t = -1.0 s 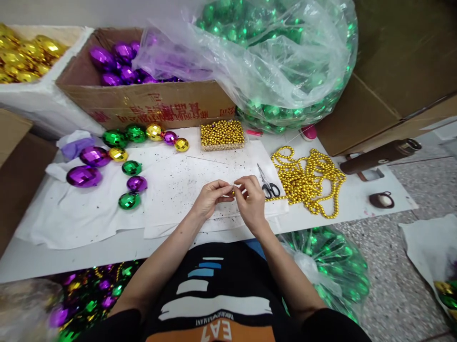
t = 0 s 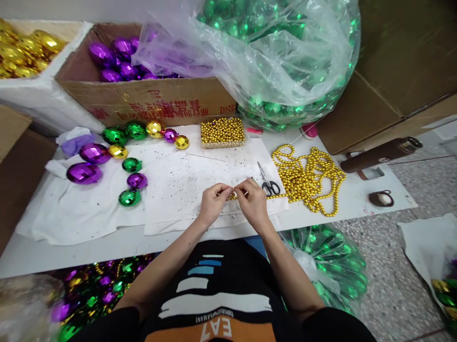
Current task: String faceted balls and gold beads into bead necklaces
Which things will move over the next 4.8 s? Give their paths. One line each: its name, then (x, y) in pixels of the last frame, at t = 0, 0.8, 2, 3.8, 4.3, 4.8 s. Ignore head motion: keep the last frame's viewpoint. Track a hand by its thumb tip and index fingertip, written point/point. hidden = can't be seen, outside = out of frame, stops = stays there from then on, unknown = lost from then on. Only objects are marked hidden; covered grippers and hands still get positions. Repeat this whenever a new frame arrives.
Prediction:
short gold bead strand: (236, 196) (244, 198) hidden (259, 8) (254, 114) (212, 223)
left hand: (233, 188)/(233, 192) (234, 188)/(233, 194) (252, 195)/(247, 200) unknown
right hand: (238, 188)/(234, 193) (249, 186)/(250, 192) (240, 176)/(242, 184) (362, 119)/(383, 124) (421, 104)/(410, 106) (307, 199)/(310, 200)

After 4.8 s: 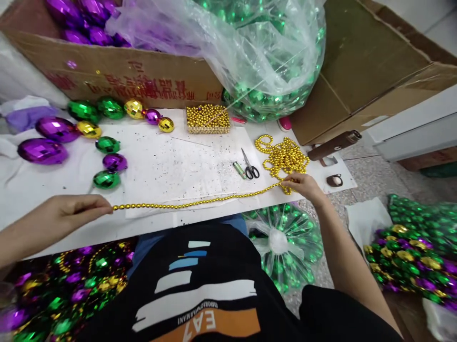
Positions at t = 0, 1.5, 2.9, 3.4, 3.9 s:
short gold bead strand: (200, 201) (200, 194) (195, 214) (188, 221) (203, 223)
left hand: (114, 208)/(111, 212) (127, 192)/(121, 197) unknown
right hand: (282, 180)/(284, 181) (261, 202)/(259, 191) (273, 195)/(269, 194) (259, 208)/(258, 210) (259, 209)/(257, 210)

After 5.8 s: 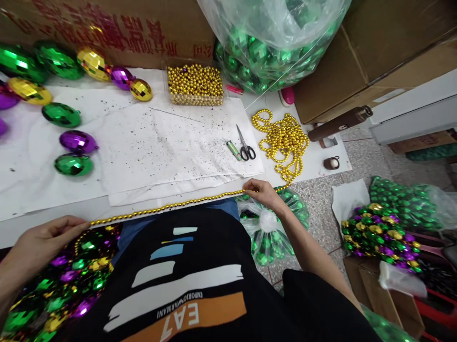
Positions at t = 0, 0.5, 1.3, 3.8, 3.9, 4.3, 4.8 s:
short gold bead strand: (171, 206) (174, 206) (194, 203) (188, 186) (193, 165) (208, 167) (173, 156)
long gold bead strand: (283, 142) (283, 142) (283, 142) (283, 140) (280, 137) (288, 128) (283, 143)
right hand: (245, 191)/(244, 191) (244, 191)/(241, 190) (242, 196)/(245, 193) (272, 163)/(271, 165) (279, 147)/(279, 150) (239, 142)/(238, 152) (342, 117)/(339, 120)

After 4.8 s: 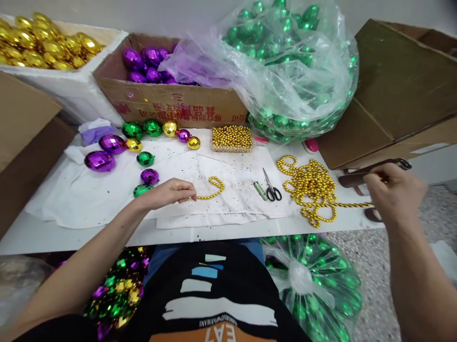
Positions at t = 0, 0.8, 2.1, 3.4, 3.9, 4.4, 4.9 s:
black-handled scissors: (271, 188) (271, 188) (271, 188) (271, 188) (282, 193) (256, 224) (273, 219)
left hand: (198, 193)/(196, 200) (205, 184)/(203, 189) (239, 192)/(242, 191) (247, 196)/(242, 202) (244, 193)/(238, 199) (248, 196)/(242, 201) (247, 199)/(241, 204)
right hand: (371, 173)/(368, 175) (234, 189)/(228, 179) (242, 200)/(242, 201) (280, 196)/(279, 190) (283, 197)/(286, 188) (256, 240)/(250, 224) (270, 225)/(267, 215)

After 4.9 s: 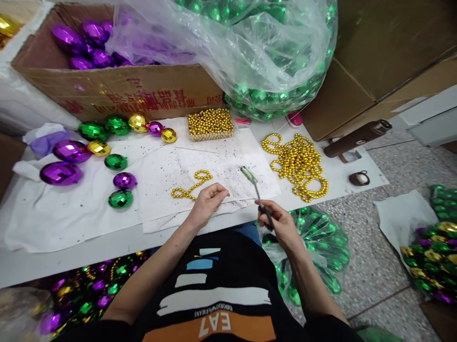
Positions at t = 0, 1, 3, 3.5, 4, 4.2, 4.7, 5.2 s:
black-handled scissors: (261, 204) (261, 171) stops
long thin needle: (194, 149) (194, 149) (194, 149) (194, 149) (212, 151) (205, 159) (202, 165) (202, 166)
left hand: (230, 190)/(226, 195) (205, 179)/(202, 184) (174, 179)/(183, 184) (200, 155)/(205, 157) (205, 147)/(210, 149) (203, 151)/(207, 150) (198, 160)/(201, 157) (198, 161)/(201, 158)
right hand: (259, 211)/(256, 200) (236, 190)/(231, 180) (176, 183)/(166, 168) (177, 250)/(179, 260) (194, 171)/(197, 184) (207, 149)/(207, 154) (202, 153)/(201, 157) (202, 153)/(200, 158)

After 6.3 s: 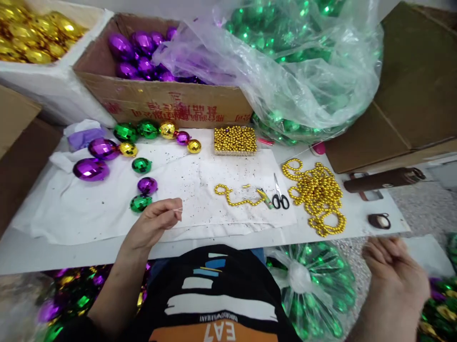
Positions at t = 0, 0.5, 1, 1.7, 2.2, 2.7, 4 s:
long thin needle: (179, 211) (173, 208) hidden hidden hidden (221, 183) (209, 237)
purple faceted ball: (147, 185) (147, 185) (147, 185) (147, 185) (147, 185) (147, 185) (175, 195)
left hand: (173, 211)/(178, 217) (176, 204)/(178, 210) (227, 235)/(233, 238) (204, 226)/(207, 226) (204, 241)/(212, 228) unknown

